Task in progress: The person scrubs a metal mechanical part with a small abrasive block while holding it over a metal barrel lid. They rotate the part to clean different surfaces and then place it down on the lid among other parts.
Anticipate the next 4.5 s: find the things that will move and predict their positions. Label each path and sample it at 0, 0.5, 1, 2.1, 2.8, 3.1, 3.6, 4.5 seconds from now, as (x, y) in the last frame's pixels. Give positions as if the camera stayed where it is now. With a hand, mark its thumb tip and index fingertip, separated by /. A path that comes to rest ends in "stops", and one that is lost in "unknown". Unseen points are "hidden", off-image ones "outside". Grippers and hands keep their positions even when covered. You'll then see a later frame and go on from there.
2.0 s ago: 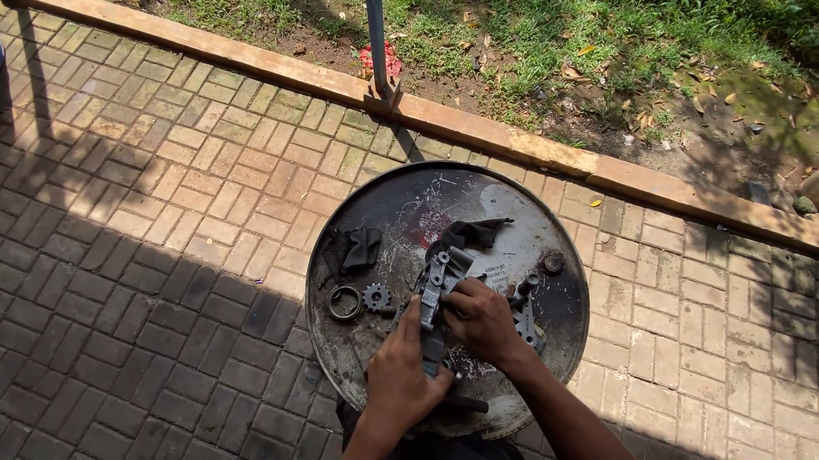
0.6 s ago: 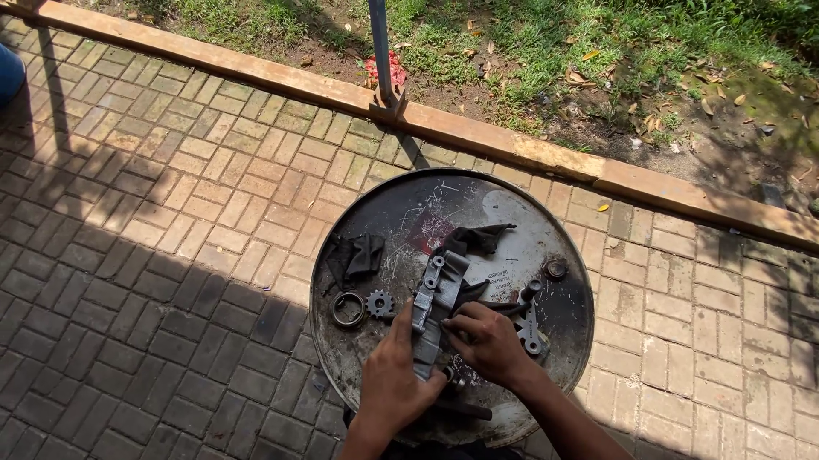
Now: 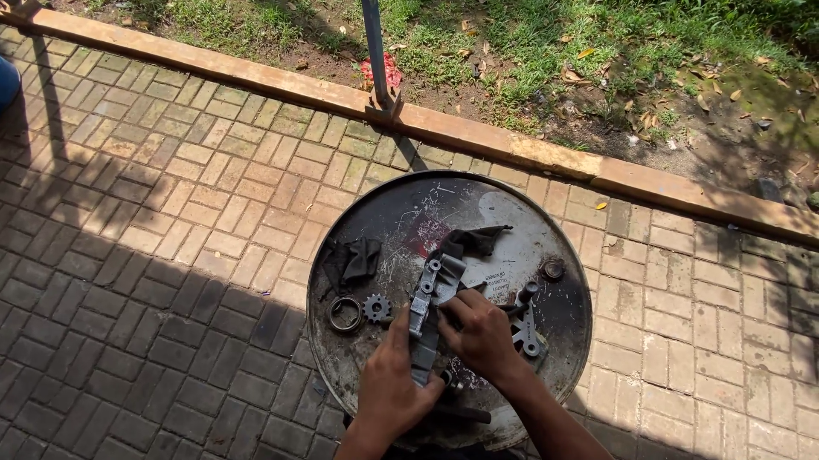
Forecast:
small grey abrasive piece: (444, 309) (452, 306) (458, 310) (447, 303) (446, 306) (434, 336) (424, 346) (434, 343)
left hand: (437, 373)/(403, 303) (444, 379)/(412, 307) (446, 379)/(415, 308) (438, 376)/(407, 304) (437, 374)/(407, 304) (436, 370)/(402, 303) (418, 379)/(389, 307) (422, 390)/(398, 317)
right hand: (440, 318)/(444, 313) (444, 305)/(447, 304) (457, 311)/(458, 311) (446, 303)/(446, 302) (444, 309)/(443, 309) (431, 337)/(429, 333) (425, 353)/(420, 342) (429, 348)/(423, 341)

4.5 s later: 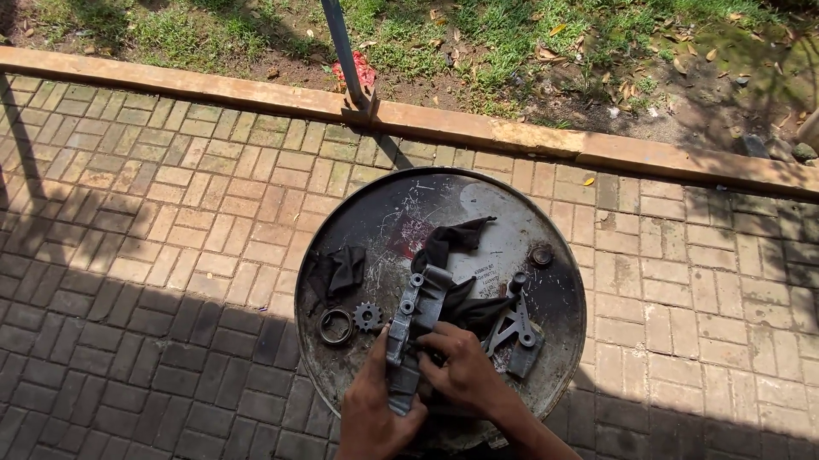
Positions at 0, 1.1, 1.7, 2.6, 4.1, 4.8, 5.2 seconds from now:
left hand: (416, 399)/(383, 328) (423, 393)/(386, 327) (429, 393)/(394, 322) (437, 384)/(398, 314) stops
right hand: (418, 356)/(412, 349) (417, 356)/(408, 348) (425, 360)/(416, 353) (433, 356)/(425, 353) (433, 348)/(427, 339) (438, 348)/(435, 346) (429, 341)/(433, 340)

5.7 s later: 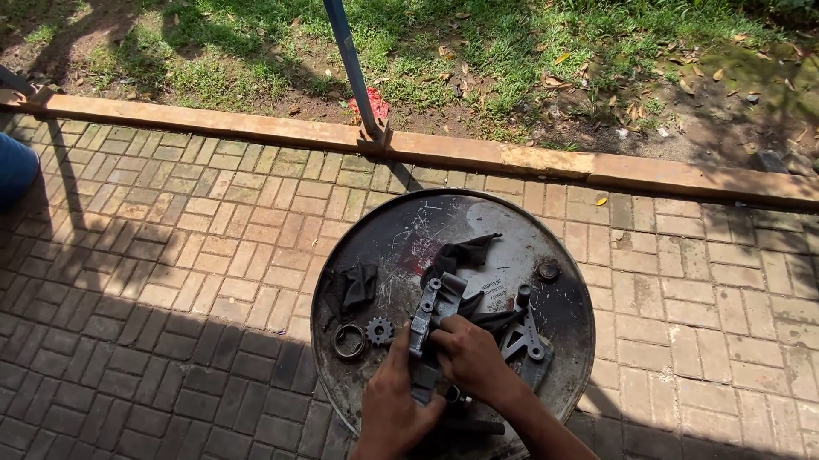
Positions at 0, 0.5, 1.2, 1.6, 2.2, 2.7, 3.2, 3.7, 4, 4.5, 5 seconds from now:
small grey abrasive piece: hidden hidden (465, 360) (428, 347) (431, 343) (428, 350) (438, 344) (445, 347) (449, 346) (456, 349) (418, 346)
left hand: (445, 383)/(405, 321) (439, 388)/(405, 321) (431, 382)/(391, 313) (426, 386)/(394, 318) (437, 380)/(398, 315) (439, 379)/(401, 317) (438, 385)/(402, 319) (446, 389)/(411, 322) (448, 391)/(415, 325) (454, 393)/(417, 335) (402, 380)/(393, 318)
right hand: (435, 347)/(438, 347) (440, 355)/(439, 350) (459, 366)/(460, 360) (425, 350)/(422, 345) (427, 348)/(421, 348) (429, 355)/(426, 356) (433, 351)/(428, 349) (443, 354)/(438, 351) (446, 352)/(442, 352) (453, 355)/(447, 356) (419, 353)/(414, 343)

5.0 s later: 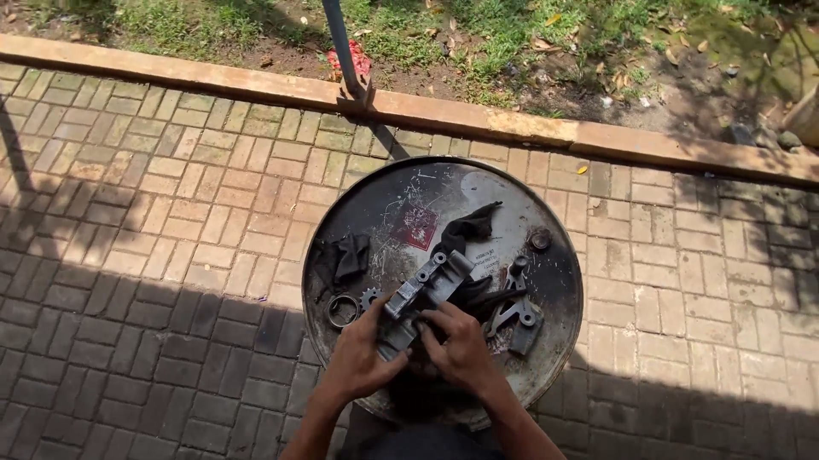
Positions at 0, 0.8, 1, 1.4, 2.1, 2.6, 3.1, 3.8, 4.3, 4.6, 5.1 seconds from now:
grey cast metal engine casing: (417, 303) (401, 299) (398, 298) (403, 298) (407, 296) (401, 295) (401, 293) (400, 294) (398, 297) (392, 298) (388, 300)
small grey abrasive piece: (421, 318) (395, 320) (400, 317) (402, 317) (369, 321) (388, 321) (374, 325) (372, 320) (416, 303) (385, 287) (381, 286)
left hand: (407, 352)/(397, 292) (372, 348)/(386, 280) (367, 345)/(384, 280) (370, 341)/(387, 279) (364, 338)/(384, 280) (370, 339)/(385, 279) (369, 337)/(383, 280) (368, 335)/(383, 279) (371, 342)/(383, 279) (372, 341)/(382, 280) (378, 341)/(384, 279)
right hand: (422, 326)/(416, 316) (392, 322)/(394, 313) (395, 318)/(398, 311) (399, 318)/(402, 308) (366, 326)/(365, 322) (385, 323)/(387, 317) (370, 328)/(372, 324) (367, 322)/(368, 315) (411, 304)/(421, 296) (390, 290)/(388, 278) (391, 290)/(383, 279)

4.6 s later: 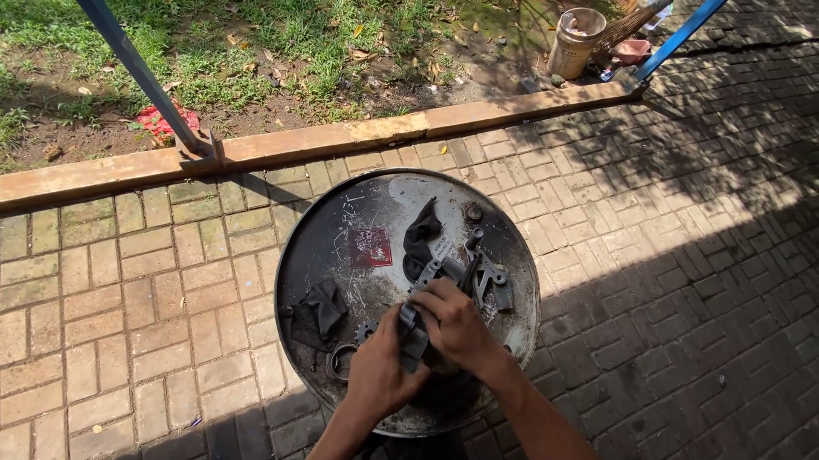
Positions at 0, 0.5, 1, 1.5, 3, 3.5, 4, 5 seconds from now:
small grey abrasive piece: (413, 305) (408, 308) (425, 290) (441, 273) (429, 272) (432, 274) (426, 268) (448, 294)
right hand: (419, 306)/(411, 297) (419, 306)/(406, 300) (411, 306)/(410, 298) (445, 281)/(438, 271) (426, 276)/(423, 268) (428, 279)/(424, 272) (423, 272)/(418, 262) (447, 297)/(443, 288)

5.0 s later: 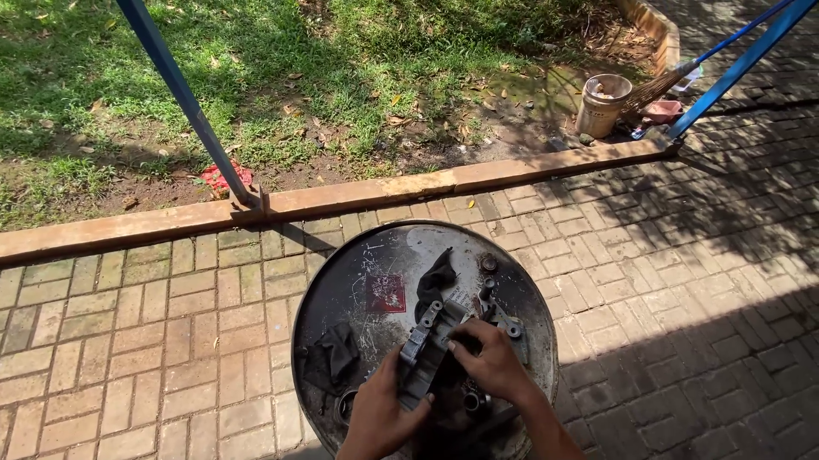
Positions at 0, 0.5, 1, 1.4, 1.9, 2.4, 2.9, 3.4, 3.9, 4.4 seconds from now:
small grey abrasive piece: (452, 341) (437, 399) (447, 407) (455, 398) (443, 381) (426, 387) (423, 380) (425, 380) (428, 379) (434, 373)
left hand: (431, 397)/(403, 344) (408, 418)/(388, 360) (422, 413)/(402, 371) (421, 388)/(404, 375) (402, 373)/(412, 373) stops
right hand: (450, 345)/(448, 336) (437, 408)/(435, 390) (445, 406)/(448, 408) (464, 395)/(467, 396) (446, 385)/(441, 376) (423, 388)/(424, 384) (418, 380)/(425, 376) (420, 385)/(424, 382) (420, 383)/(425, 380) (427, 374)/(433, 374)

